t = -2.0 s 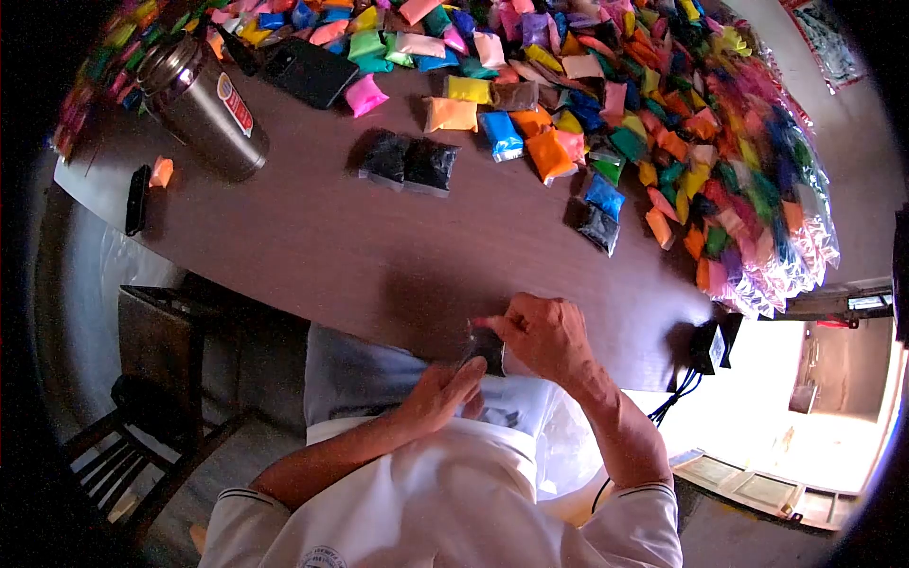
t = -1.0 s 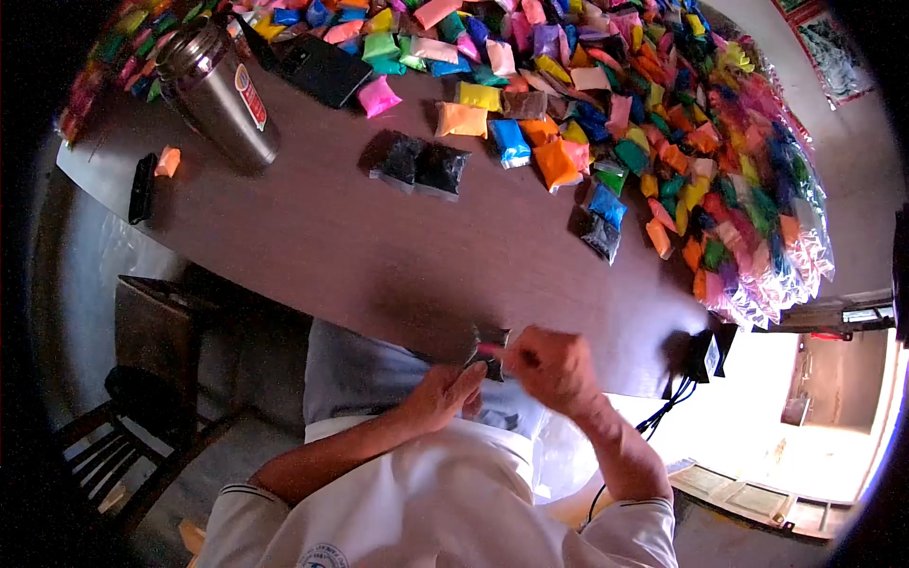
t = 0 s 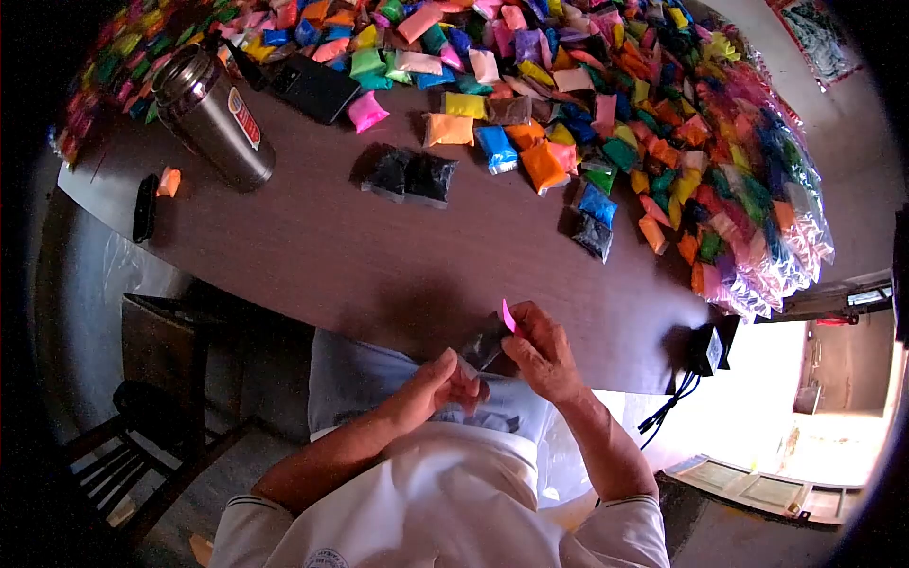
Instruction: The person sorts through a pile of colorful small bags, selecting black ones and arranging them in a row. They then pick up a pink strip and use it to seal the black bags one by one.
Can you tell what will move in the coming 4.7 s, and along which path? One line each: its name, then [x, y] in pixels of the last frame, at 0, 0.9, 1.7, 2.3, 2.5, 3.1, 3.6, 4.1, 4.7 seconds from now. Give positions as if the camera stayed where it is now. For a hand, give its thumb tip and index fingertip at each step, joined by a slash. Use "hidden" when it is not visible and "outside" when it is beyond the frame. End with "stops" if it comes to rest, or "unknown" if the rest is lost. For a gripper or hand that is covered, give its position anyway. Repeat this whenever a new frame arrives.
pink plastic strip tool: [508, 317] [507, 309] [499, 334] [492, 247] [487, 189] [585, 238] [555, 289] [518, 333] [526, 308]
small black bag: [486, 345] [492, 344] [482, 349] [486, 263] [475, 198] [476, 189] stops
small black bag: [592, 237] [592, 237] [592, 237] [592, 237] [592, 237] [587, 230] [537, 289] [485, 334] [488, 324]
left hand: [449, 357]/[468, 389] [477, 357]/[467, 397] [468, 364]/[466, 396] [473, 373]/[457, 395] [467, 366]/[455, 385] [460, 381]/[453, 395] [461, 378]/[454, 399] [456, 382]/[457, 400] [477, 340]/[456, 353]
right hand: [510, 337]/[507, 324] [519, 316]/[537, 324] [515, 339]/[526, 341] [497, 259]/[513, 249] [491, 204]/[506, 197] [583, 242]/[594, 238] [541, 297]/[563, 288] [502, 343]/[494, 355] [506, 331]/[492, 323]

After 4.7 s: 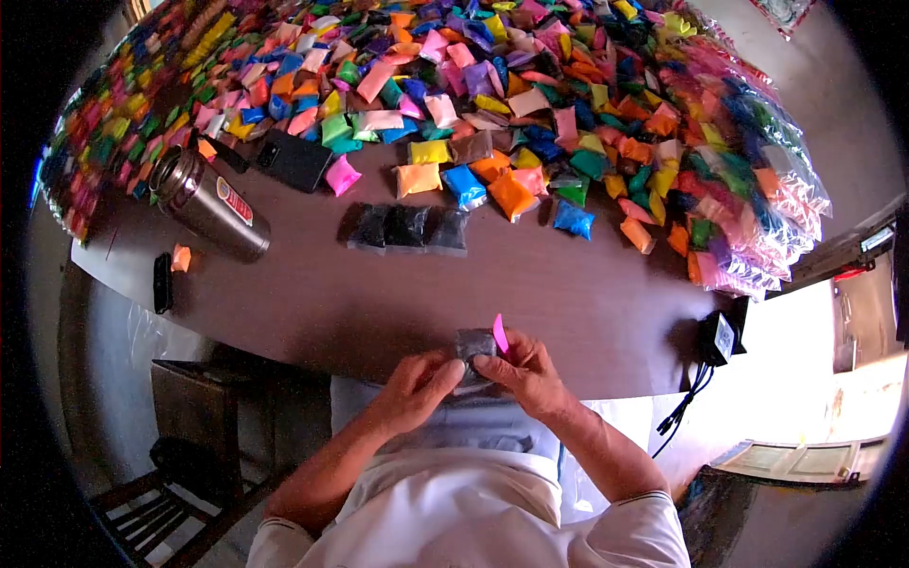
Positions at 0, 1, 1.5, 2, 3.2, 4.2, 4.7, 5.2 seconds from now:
pink plastic strip tool: [500, 334] [484, 323] [475, 338] [495, 327] [493, 229] [595, 170] [480, 324] [476, 318]
small black bag: [476, 352] [469, 350] [465, 369] [472, 355] [484, 235] stops
left hand: [459, 368]/[447, 382] [459, 371]/[463, 371] [453, 372]/[456, 394] [453, 375]/[463, 383] [458, 369]/[455, 389] [453, 361]/[454, 380] [462, 359]/[463, 355] [470, 365]/[463, 361]
right hand: [482, 357]/[471, 352] [469, 349]/[462, 355] [484, 364]/[458, 366] [470, 357]/[463, 351] [497, 242]/[506, 241] [581, 184]/[585, 196] [486, 358]/[465, 345] [469, 351]/[466, 346]

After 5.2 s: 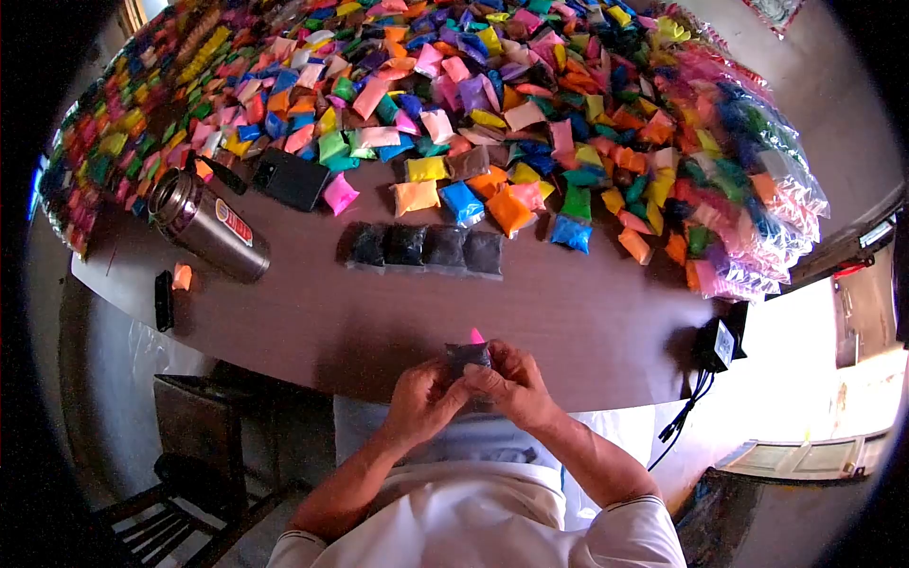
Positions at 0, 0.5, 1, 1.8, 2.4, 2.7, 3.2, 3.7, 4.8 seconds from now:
pink plastic strip tool: [476, 337] [479, 333] [487, 326] [501, 330] [547, 276] [537, 264] [523, 248] hidden [674, 203]
small black bag: [467, 359] [476, 357] [480, 365] [477, 366] [528, 305] [527, 261] stops
left hand: [471, 383]/[465, 378] [468, 387]/[462, 383] [460, 382]/[452, 396] [450, 379]/[464, 390] [465, 382]/[463, 400] [463, 384]/[460, 397] [464, 382]/[459, 395] [466, 377]/[459, 395] [465, 370]/[460, 392]
right hand: [470, 369]/[467, 364] [481, 363]/[472, 363] [475, 354]/[468, 351] [482, 366]/[481, 352] [532, 296]/[528, 299] [530, 261]/[545, 258] [525, 261]/[538, 257] [612, 238]/[609, 231] [658, 207]/[665, 217]

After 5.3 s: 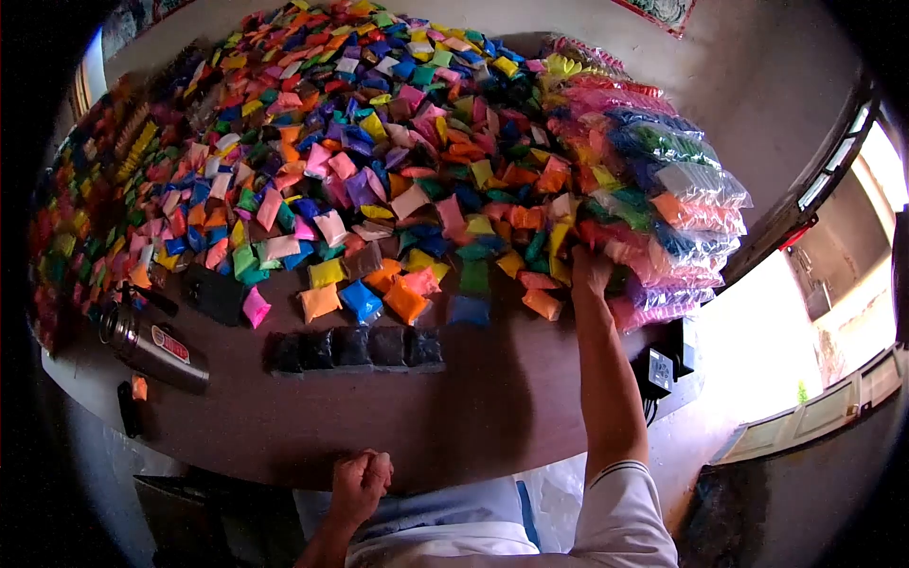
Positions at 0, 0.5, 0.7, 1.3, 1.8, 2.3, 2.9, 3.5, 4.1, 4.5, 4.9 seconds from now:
pink plastic strip tool: [536, 297] [438, 397] [404, 439] [393, 419] [380, 421] [389, 420] [371, 425] [374, 420] [392, 427] [479, 330] [488, 331]
small black bag: hidden [421, 417] [395, 454] [393, 447] [388, 443] [380, 447] [371, 447] [377, 447] [392, 447] [476, 354] [461, 345]
left hand: [385, 457]/[388, 474] [389, 467]/[389, 470] [383, 467]/[387, 474] [384, 467]/[388, 478] [376, 465]/[382, 484] [359, 460]/[376, 484] [358, 464]/[377, 486] [353, 463]/[379, 481] [396, 472]/[394, 464] stops
right hand: [578, 245]/[589, 247] [442, 425]/[433, 399] [409, 464]/[395, 438] [387, 451]/[381, 440] [376, 453]/[372, 458] [397, 443]/[373, 439] [376, 452]/[364, 445] [367, 451]/[364, 451] [385, 453]/[384, 449] [473, 353]/[482, 354] [465, 347]/[485, 343]

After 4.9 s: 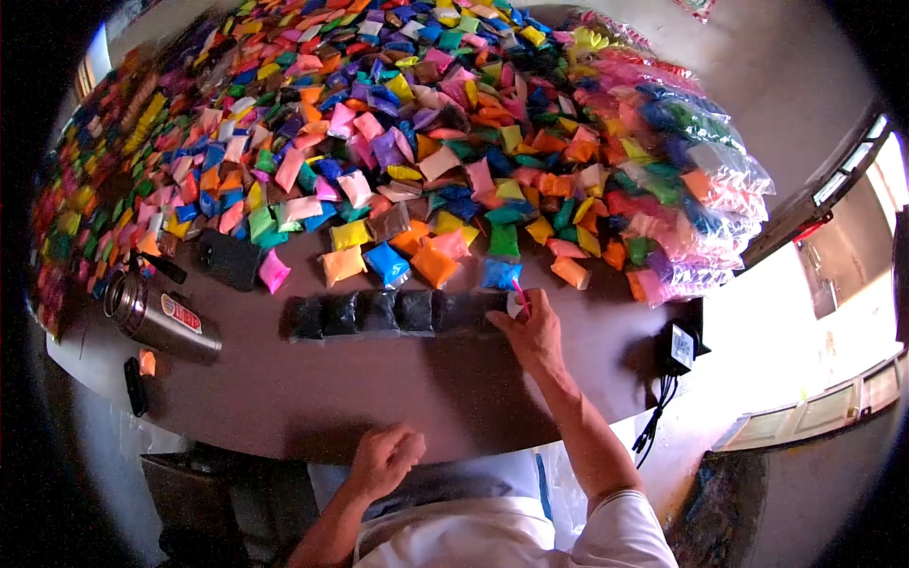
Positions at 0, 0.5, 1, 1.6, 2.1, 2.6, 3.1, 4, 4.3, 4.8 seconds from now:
pink plastic strip tool: [520, 297] [492, 296] hidden hidden [501, 310] [414, 398] [413, 387] [423, 390] [412, 392] [430, 397]
small black bag: hidden hidden hidden hidden [477, 321] [401, 419] [411, 416] [423, 417] stops
left hand: [421, 441]/[417, 448] [419, 436]/[416, 449] [416, 434]/[412, 451] [412, 423]/[415, 446] [403, 422]/[413, 438] [412, 434]/[414, 441] [422, 443]/[416, 443] [422, 440]/[415, 443] [418, 439]/[418, 453] [409, 439]/[417, 449]
right hand: [496, 313]/[516, 310] [492, 306]/[502, 309] [580, 183]/[582, 189] [574, 170]/[576, 164] [499, 327]/[495, 331] [422, 406]/[413, 401] [414, 412]/[410, 409] [421, 422]/[413, 413] [445, 403]/[414, 406] [415, 429]/[416, 420]

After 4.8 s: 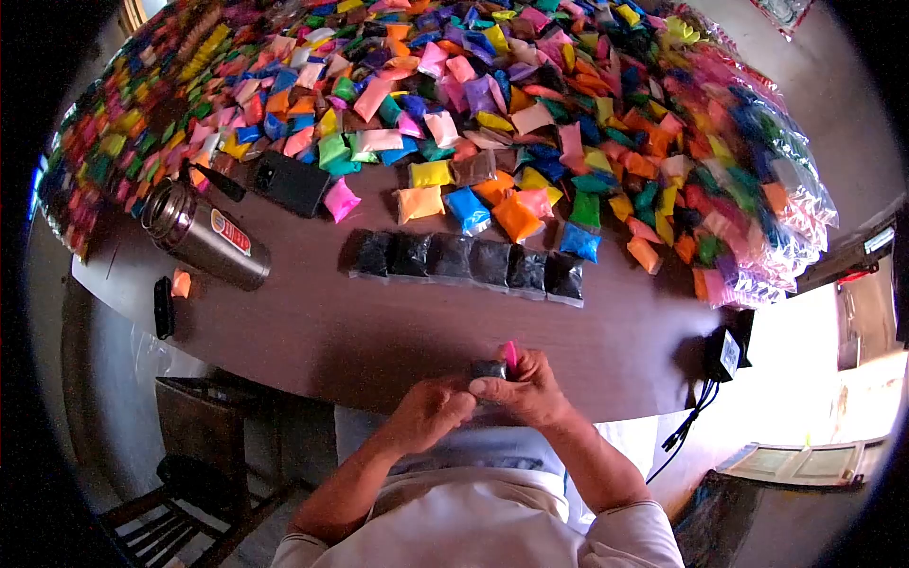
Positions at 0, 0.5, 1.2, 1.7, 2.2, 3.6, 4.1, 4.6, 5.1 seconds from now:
pink plastic strip tool: [510, 355] [514, 363] [512, 361] [506, 376] [642, 288] [663, 309] stops
small black bag: [489, 378] [487, 378] [487, 372] [489, 375] [629, 292] [607, 295] stops
right hand: [479, 387]/[479, 378] [482, 373]/[482, 379] [484, 372]/[479, 373] [487, 378]/[483, 390] [624, 293]/[634, 308] outside outside outside [430, 312]/[416, 273]

